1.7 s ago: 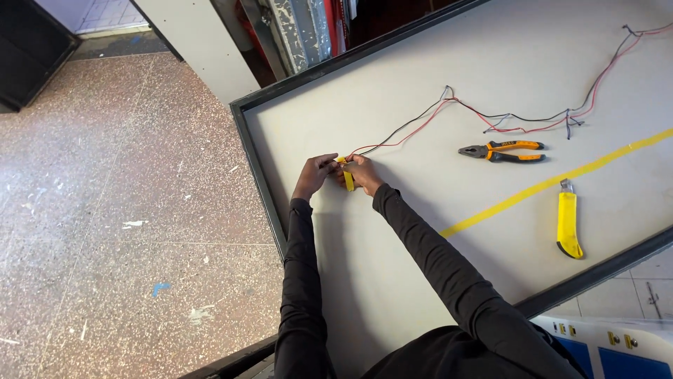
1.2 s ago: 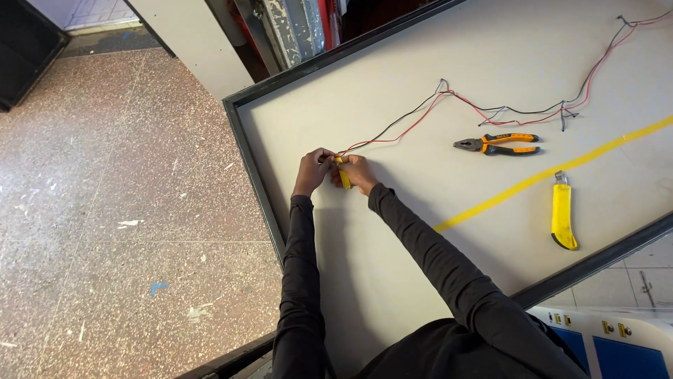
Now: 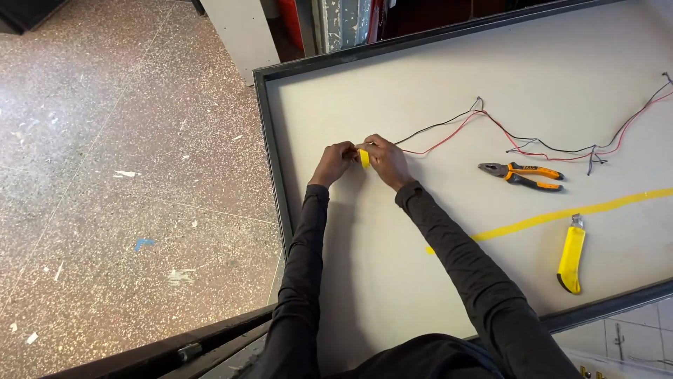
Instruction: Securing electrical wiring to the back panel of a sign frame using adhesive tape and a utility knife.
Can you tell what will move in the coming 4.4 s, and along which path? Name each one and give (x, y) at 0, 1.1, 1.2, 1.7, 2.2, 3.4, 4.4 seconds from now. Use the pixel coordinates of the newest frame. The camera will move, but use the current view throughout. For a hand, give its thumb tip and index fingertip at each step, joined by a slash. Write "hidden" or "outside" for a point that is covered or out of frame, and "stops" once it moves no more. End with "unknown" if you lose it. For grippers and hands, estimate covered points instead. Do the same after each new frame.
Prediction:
short piece of yellow tape: (364, 158) (369, 143) (367, 152) (360, 160) (370, 147) (358, 160) (368, 144)
right hand: (369, 152)/(358, 148) (367, 129)/(370, 128) (372, 127)/(376, 121) (362, 158)/(358, 155) (369, 142)/(367, 141) (363, 159)/(362, 159) (368, 143)/(369, 145)

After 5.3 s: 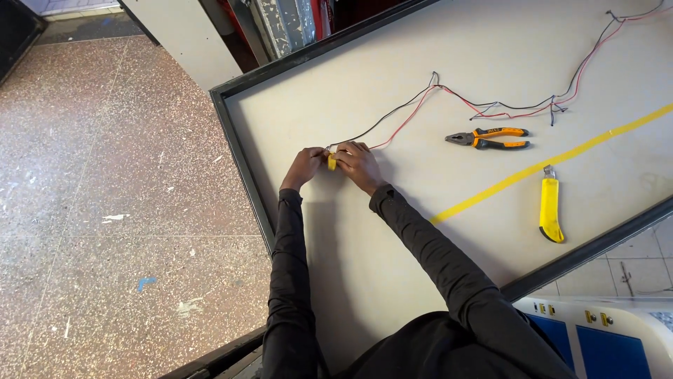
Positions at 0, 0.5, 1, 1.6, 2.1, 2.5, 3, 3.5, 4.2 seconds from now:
short piece of yellow tape: (331, 161) (333, 146) (333, 142) (329, 155) (328, 159) (335, 152) stops
right hand: (334, 157)/(335, 158) (333, 144)/(333, 149) (332, 140)/(333, 140) (335, 156)/(329, 151) (332, 158)/(328, 153) (331, 146)/(334, 150) (332, 145)/(335, 147) (340, 149)/(338, 127) (334, 143)/(337, 148)

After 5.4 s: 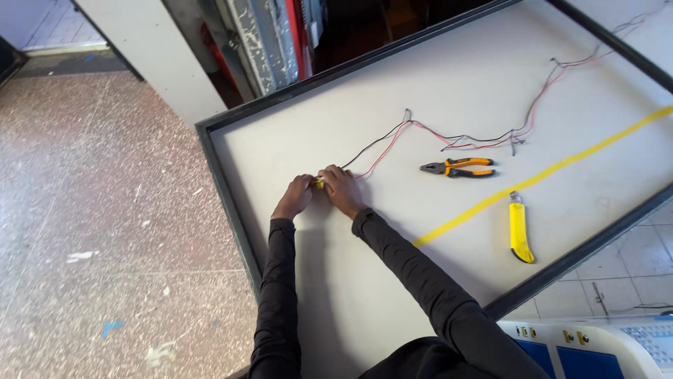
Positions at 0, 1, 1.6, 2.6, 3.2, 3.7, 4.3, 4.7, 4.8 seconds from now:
left hand: (310, 186)/(316, 183) (315, 184)/(318, 181) (312, 184)/(317, 180) (317, 193)/(324, 187) (318, 179)/(309, 168) (286, 164)/(285, 161) (282, 166)/(286, 167) (287, 167)/(289, 167) (289, 169)/(291, 168)
right hand: (327, 184)/(317, 173) (322, 173)/(325, 177) (321, 178)/(320, 179) (322, 183)/(325, 186) (404, 251)/(408, 249) (396, 246)/(410, 253) (399, 249)/(400, 251) stops

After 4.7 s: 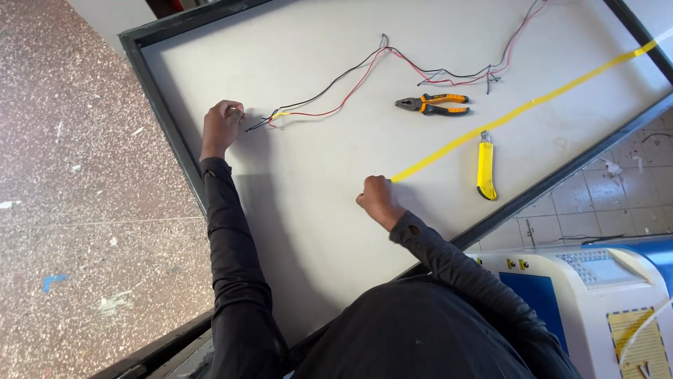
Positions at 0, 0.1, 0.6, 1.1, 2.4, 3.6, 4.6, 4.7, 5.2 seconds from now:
short piece of yellow tape: hidden hidden hidden hidden hidden (393, 179) (374, 126) (366, 124) (302, 97)
left hand: (240, 106)/(242, 105) (243, 108)/(244, 107) (341, 181)/(343, 179) (361, 195)/(362, 186) (360, 172)/(353, 171) (388, 184)/(385, 183) (376, 118)/(378, 118) (364, 116)/(367, 114) (261, 112)/(253, 115)
right hand: (364, 193)/(367, 198) (362, 194)/(365, 196) (381, 185)/(383, 187) (378, 186)/(383, 187) (360, 198)/(365, 200) (425, 150)/(423, 154) (377, 128)/(376, 127) (370, 125)/(368, 127) (302, 89)/(300, 93)

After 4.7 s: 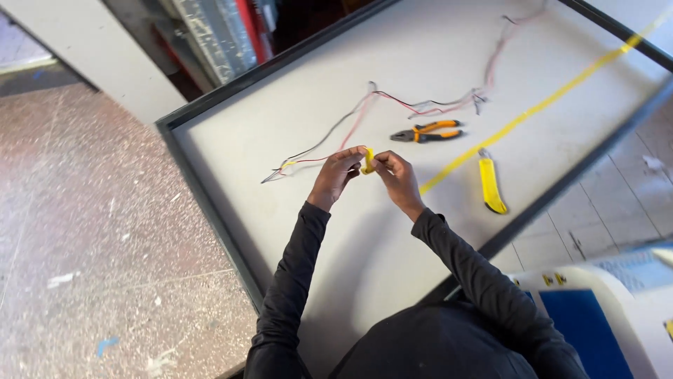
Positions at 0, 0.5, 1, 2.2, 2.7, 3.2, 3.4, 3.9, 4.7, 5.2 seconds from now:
short piece of yellow tape: (289, 164) (288, 170) hidden hidden hidden hidden hidden hidden hidden (288, 178)
short piece of yellow tape: (368, 160) (309, 146) (297, 166) (286, 165) (287, 170) (288, 172) (287, 172) (287, 180) (284, 171) (287, 166)
left hand: (365, 153)/(368, 151) (278, 164)/(272, 167) (277, 170)/(275, 170) (278, 163)/(277, 165) (277, 169)/(277, 167) (276, 172)/(280, 164) (275, 172)/(279, 166) (274, 169)/(278, 167) (277, 168)/(281, 165) (282, 172)/(286, 170)
right hand: (372, 160)/(371, 162) (308, 139)/(307, 143) (298, 154)/(297, 158) (277, 161)/(282, 160) (274, 164)/(278, 164) (275, 167)/(277, 167) (275, 165)/(277, 168) (283, 171)/(283, 177) (280, 172)/(274, 164) (279, 167)/(277, 164)

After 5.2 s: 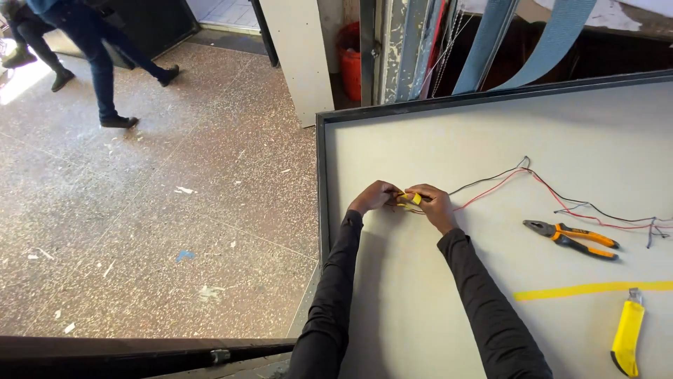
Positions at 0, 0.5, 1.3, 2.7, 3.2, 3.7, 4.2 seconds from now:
short piece of yellow tape: (413, 198) (409, 186) (414, 182) (410, 178) (412, 185) (408, 193) (409, 177)
left hand: (401, 199)/(405, 199) (398, 195)/(407, 188) (397, 190)/(405, 187) (400, 190)/(410, 183) (397, 191)/(407, 189) (397, 191)/(407, 192) (398, 191)/(406, 179)
right hand: (405, 195)/(405, 192) (414, 178)/(411, 176) (419, 172)/(421, 159) (415, 177)/(414, 179) (424, 193)/(418, 179) (411, 189)/(411, 188) (409, 175)/(411, 179)

